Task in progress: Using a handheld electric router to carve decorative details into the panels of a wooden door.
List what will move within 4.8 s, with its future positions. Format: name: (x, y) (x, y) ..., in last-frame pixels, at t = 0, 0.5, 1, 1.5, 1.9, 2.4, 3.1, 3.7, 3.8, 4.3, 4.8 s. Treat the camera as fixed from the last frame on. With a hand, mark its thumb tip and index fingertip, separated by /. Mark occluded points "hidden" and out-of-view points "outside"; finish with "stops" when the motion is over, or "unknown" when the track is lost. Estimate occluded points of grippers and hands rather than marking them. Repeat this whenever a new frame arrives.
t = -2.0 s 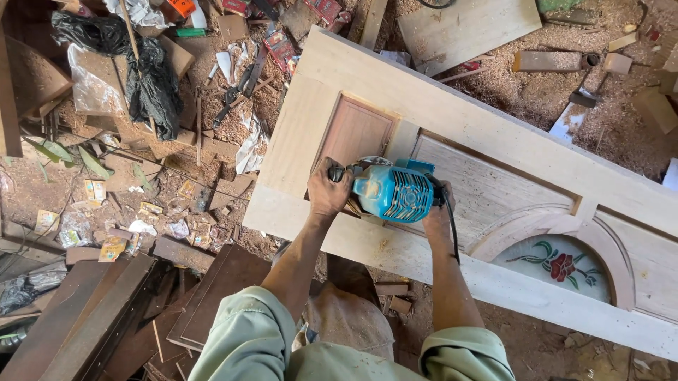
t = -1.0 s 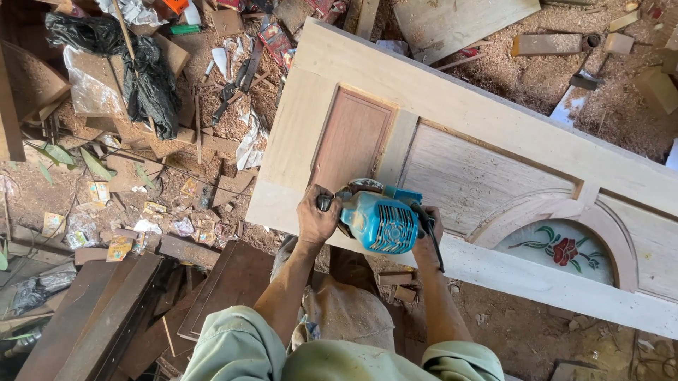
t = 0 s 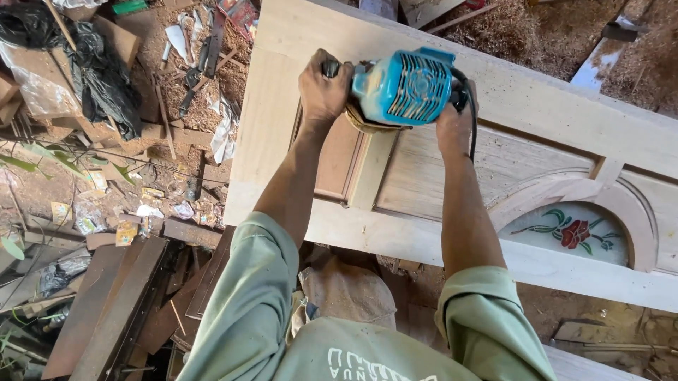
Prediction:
blue electric router: (403, 90) (401, 94) (365, 200) (356, 224) (351, 224) (323, 219) (281, 213) (276, 211) (276, 210) (285, 183) (302, 110)
left hand: (346, 66)/(334, 74) (347, 72)/(331, 81) (318, 177)/(311, 176) (314, 197)/(306, 193) (308, 199)/(301, 192) (276, 191)/(270, 186) (235, 186)/(230, 183) (234, 187)/(227, 185) (235, 185)/(228, 184) (238, 158)/(232, 158) (256, 80)/(248, 79)
right hand: (439, 96)/(444, 83) (439, 95)/(443, 85) (401, 199)/(409, 192) (398, 223)/(405, 216) (394, 225)/(399, 219) (363, 217)/(369, 211) (328, 203)/(332, 199) (326, 201)/(332, 197) (327, 200)/(332, 196) (331, 172)/(338, 168) (355, 108)/(359, 102)

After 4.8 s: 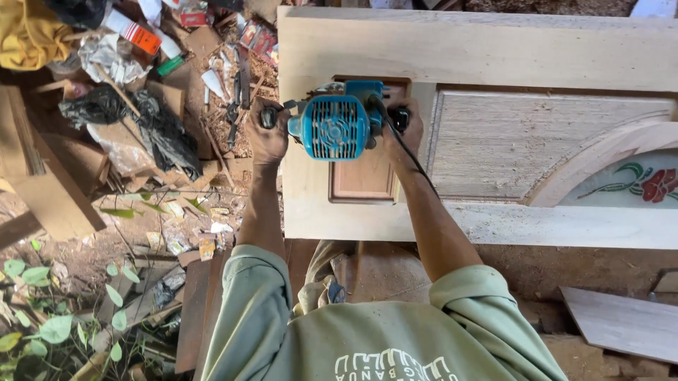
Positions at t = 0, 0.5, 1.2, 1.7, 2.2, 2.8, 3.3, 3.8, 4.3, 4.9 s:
blue electric router: (336, 125) (329, 65) (461, 88) (464, 96) (443, 180) (434, 218) (506, 218) (566, 221) (601, 178) outside
left hand: (289, 107)/(282, 108) (273, 57)/(270, 48) (399, 75)/(396, 76) (411, 85)/(407, 83) (403, 168)/(397, 166) (400, 200)/(393, 200) (473, 197)/(465, 196) (534, 196)/(529, 195) (574, 152)/(571, 149) (669, 97)/(671, 93)
right hand: (385, 111)/(389, 105) (390, 64)/(398, 53) (522, 88)/(530, 75) (522, 92)/(526, 83) (486, 171)/(495, 163) (485, 208)/(491, 199) (551, 216)/(558, 211) (601, 218)/(611, 216) (633, 183)/(644, 180) outside

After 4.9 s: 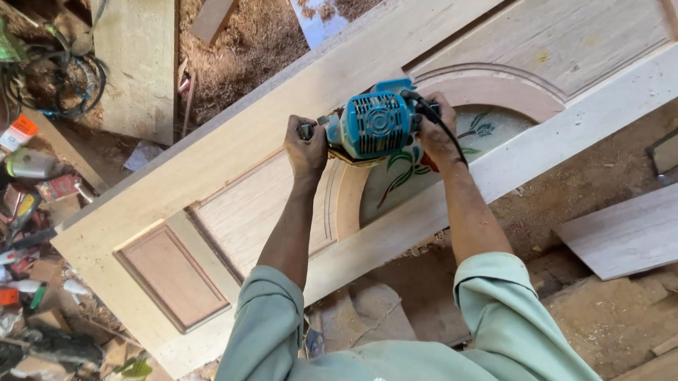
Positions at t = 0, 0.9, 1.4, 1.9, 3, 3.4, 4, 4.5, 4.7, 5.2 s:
blue electric router: (373, 125) (405, 97) (399, 72) (366, 88) (168, 211) (179, 234) (201, 268) (175, 229) (167, 221) (159, 220)
left hand: (316, 126)/(314, 122) (346, 98)/(342, 95) (339, 74)/(330, 80) (309, 95)/(297, 94) (122, 233)/(118, 230) (143, 252)/(138, 252) (167, 281)/(162, 280) (134, 249)/(129, 248) (126, 242)/(121, 241) (128, 238)/(121, 237)
right hand: (416, 113)/(416, 106) (447, 80)/(448, 75) (443, 48)/(443, 53) (384, 80)/(390, 67) (203, 180)/(200, 172) (208, 207)/(206, 203) (223, 238)/(220, 234) (209, 197)/(204, 192) (201, 189)/(195, 184) (188, 185)/(184, 179)

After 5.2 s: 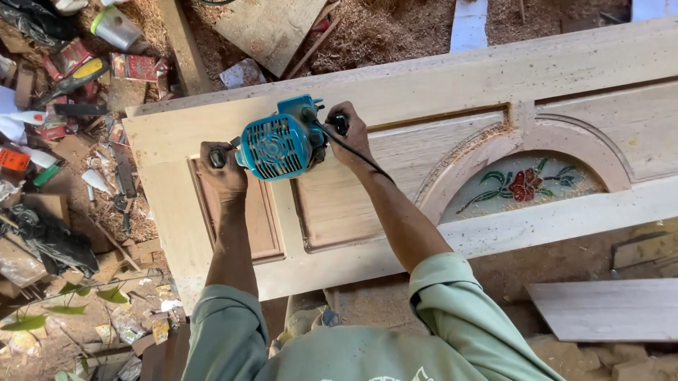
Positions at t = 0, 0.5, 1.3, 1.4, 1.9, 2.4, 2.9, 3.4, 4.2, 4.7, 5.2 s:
blue electric router: (280, 144) (321, 136) (396, 122) (406, 121) (463, 113) (511, 107) (555, 99) (559, 98) (559, 117) (552, 119) (523, 125)
left hand: (233, 149)/(228, 146) (273, 150)/(270, 148) (346, 136)/(344, 133) (354, 135)/(352, 131) (410, 120)/(408, 117) (454, 108)/(452, 104) (496, 96)/(487, 92) (506, 88)/(493, 89) (511, 105)/(493, 96) (503, 107)/(487, 95) (479, 112)/(467, 113)
right hand: (328, 122)/(330, 114) (366, 108)/(367, 100) (442, 99)/(443, 90) (449, 100)/(451, 90) (501, 101)/(505, 89) (547, 94)/(554, 84) (572, 95)/(586, 82) (592, 95)/(609, 75) (587, 119)/(600, 111) (582, 116)/(606, 111) (547, 131)/(583, 121)

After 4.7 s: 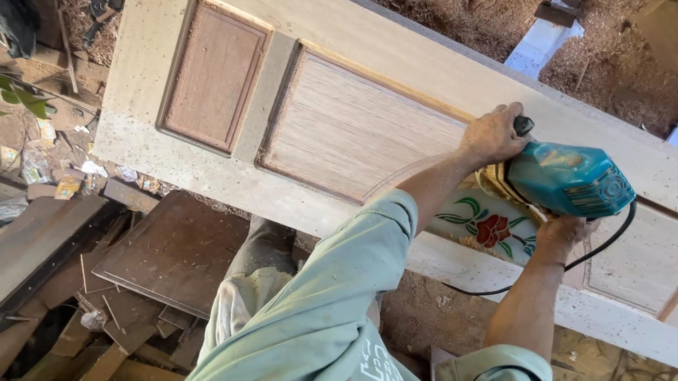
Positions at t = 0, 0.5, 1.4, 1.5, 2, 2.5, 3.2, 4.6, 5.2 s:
blue electric router: (561, 180) (531, 175) (506, 176) (503, 178) (480, 180) (452, 188) (401, 209) (372, 235) (488, 181)
left hand: (529, 135)/(520, 119) (504, 131)/(492, 126) (469, 138)/(457, 134) (465, 139)/(452, 136) (440, 143)/(431, 141) (405, 157)/(402, 150) (359, 183)/(358, 177) (337, 199)/(335, 195) (452, 143)/(454, 138)
right hand: (586, 196)/(606, 207) (545, 198)/(580, 209) (533, 191)/(553, 192) (529, 189)/(548, 188) (509, 195)/(518, 187) (481, 199)/(492, 189) (442, 218)/(451, 211) (417, 239)/(425, 235) (518, 204)/(525, 200)

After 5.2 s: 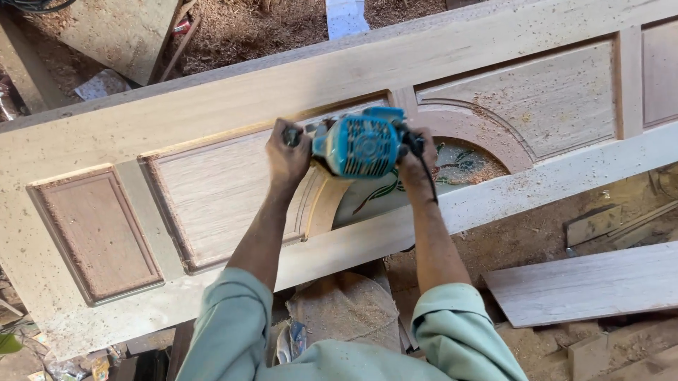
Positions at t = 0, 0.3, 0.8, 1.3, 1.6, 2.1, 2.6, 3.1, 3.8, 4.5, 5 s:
blue electric router: (358, 145) (398, 120) (421, 108) (369, 137) (328, 187) (308, 247) (301, 267) (276, 269) (210, 288) (168, 306) (163, 295)
left hand: (304, 138)/(302, 133) (346, 104)/(337, 101) (368, 87)/(354, 94) (315, 127)/(304, 132) (278, 185)/(270, 182) (258, 239)/(249, 231) (250, 250)/(241, 243) (226, 255)/(217, 248) (159, 285)/(153, 279) (121, 305)/(110, 304) (115, 291)/(107, 290)
right hand: (396, 144)/(402, 136) (428, 119)/(429, 115) (437, 112)/(439, 106) (395, 133)/(400, 124) (358, 176)/(367, 168) (332, 242)/(342, 225) (315, 268)/(324, 254) (301, 269)/(306, 257) (254, 263)/(255, 256) (212, 274)/(212, 267) (205, 262)/(206, 257)

